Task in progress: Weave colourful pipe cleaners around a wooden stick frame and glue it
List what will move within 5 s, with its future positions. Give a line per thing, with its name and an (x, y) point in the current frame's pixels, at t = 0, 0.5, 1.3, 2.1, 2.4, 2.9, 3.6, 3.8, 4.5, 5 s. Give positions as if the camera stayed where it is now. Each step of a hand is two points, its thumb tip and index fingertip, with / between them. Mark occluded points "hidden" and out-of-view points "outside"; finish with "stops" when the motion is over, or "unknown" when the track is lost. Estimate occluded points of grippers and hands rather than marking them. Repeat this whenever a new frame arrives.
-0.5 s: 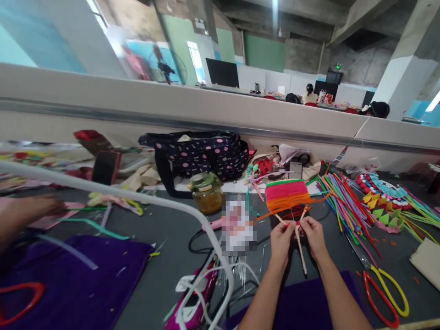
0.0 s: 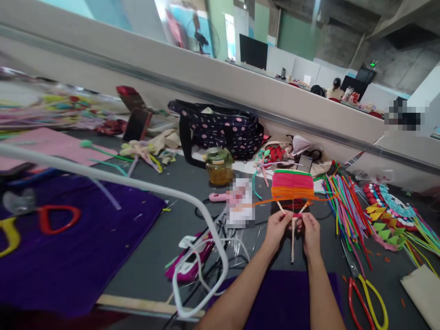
Y-shaped stick frame woven with pink, orange and green pipe cleaners: (293, 197) (291, 196) (292, 202) (298, 197) (297, 200) (295, 200) (295, 200) (285, 195) (265, 189) (273, 192)
pinkish-red pipe cleaner: (296, 216) (293, 215) (291, 220) (293, 215) (295, 220) (294, 219) (295, 219) (297, 209) (287, 200) (289, 200)
left hand: (294, 213)/(294, 217) (292, 212)/(292, 215) (292, 216)/(292, 220) (295, 214)/(294, 217) (291, 211)/(295, 216) (294, 218)/(293, 217) (296, 217)/(295, 219) (289, 213)/(288, 215) (272, 204)/(272, 205) (279, 206)/(279, 209)
right hand: (304, 215)/(300, 221) (289, 225)/(289, 229) (288, 230)/(288, 234) (298, 213)/(298, 219) (299, 214)/(298, 220) (298, 215)/(295, 219) (300, 216)/(297, 218) (308, 214)/(305, 214) (302, 196)/(298, 196) (295, 197)/(294, 197)

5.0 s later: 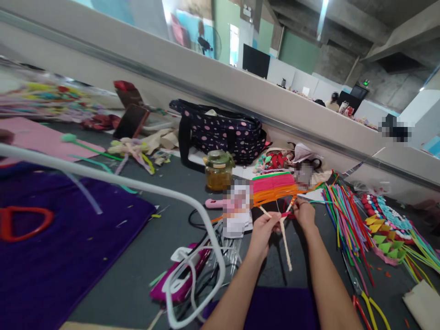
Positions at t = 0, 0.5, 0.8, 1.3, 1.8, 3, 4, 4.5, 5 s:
Y-shaped stick frame woven with pink, orange and green pipe cleaners: (276, 199) (288, 201) (291, 205) (297, 209) stops
pinkish-red pipe cleaner: (289, 209) (304, 217) (301, 221) (301, 224) (301, 227) (298, 228) stops
left hand: (282, 215)/(281, 218) (293, 222)/(290, 224) (294, 226)/(292, 228) (300, 231)/(297, 232) (301, 234)/(299, 232) (301, 233)/(296, 228) (300, 234)/(293, 228) (300, 235)/(293, 227) (302, 236)/(295, 225)
right hand: (296, 205)/(294, 206) (319, 215)/(316, 215) (312, 223)/(310, 222) (308, 224)/(306, 228) (307, 227)/(309, 227) (310, 227)/(306, 225) (307, 230)/(300, 229) stops

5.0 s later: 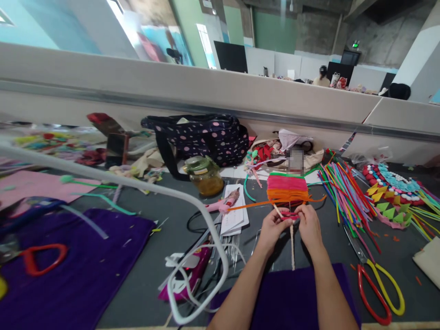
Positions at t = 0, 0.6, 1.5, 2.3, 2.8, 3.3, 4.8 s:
left hand: (294, 221)/(288, 212) (291, 219)/(285, 206) (290, 216)/(285, 207) (291, 218)/(277, 202) (280, 214)/(286, 213) (280, 219)/(285, 220) (279, 216)/(281, 220)

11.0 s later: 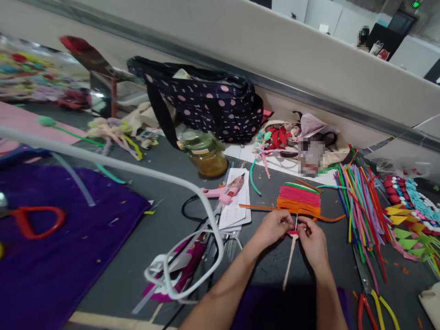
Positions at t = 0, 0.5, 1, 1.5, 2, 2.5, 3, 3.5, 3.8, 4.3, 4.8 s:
right hand: (301, 228)/(298, 219) (303, 227)/(297, 222) (303, 226)/(298, 221) (303, 227)/(294, 226) (308, 227)/(302, 227) (304, 227)/(298, 231) (304, 227)/(299, 228) (303, 230)/(299, 233) (305, 231)/(301, 230) (307, 231)/(303, 226) (305, 229)/(299, 228)

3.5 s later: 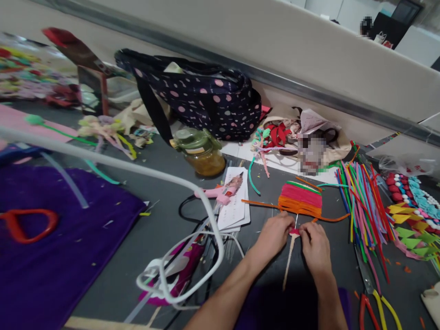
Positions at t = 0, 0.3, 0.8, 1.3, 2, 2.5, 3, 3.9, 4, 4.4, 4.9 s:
Y-shaped stick frame woven with pink, orange and green pipe cleaners: (299, 211) (299, 211) (300, 211) (305, 212) (302, 213) (301, 213) (300, 208) (303, 203) (304, 201) (309, 199) (310, 200)
pinkish-red pipe cleaner: (294, 231) (296, 231) (298, 231) (300, 230) (298, 231) (297, 232) (298, 228) (305, 222) stops
left hand: (288, 228)/(295, 231) (288, 230)/(297, 226) (288, 229)/(295, 227) (296, 230)/(300, 229) (297, 231)/(300, 232) (297, 233)/(298, 235) (292, 221)/(294, 225) (300, 221)/(296, 224) (301, 221)/(296, 225) (302, 222)/(299, 228) (304, 224)/(300, 229)
right hand: (304, 230)/(299, 234) (306, 231)/(302, 230) (308, 232)/(304, 226) (306, 230)/(300, 228) (303, 229)/(300, 226) (303, 231)/(296, 232) (309, 228)/(304, 232) (316, 223)/(313, 224) (317, 223)/(314, 223) (317, 222)/(318, 224) (312, 221)/(308, 222)

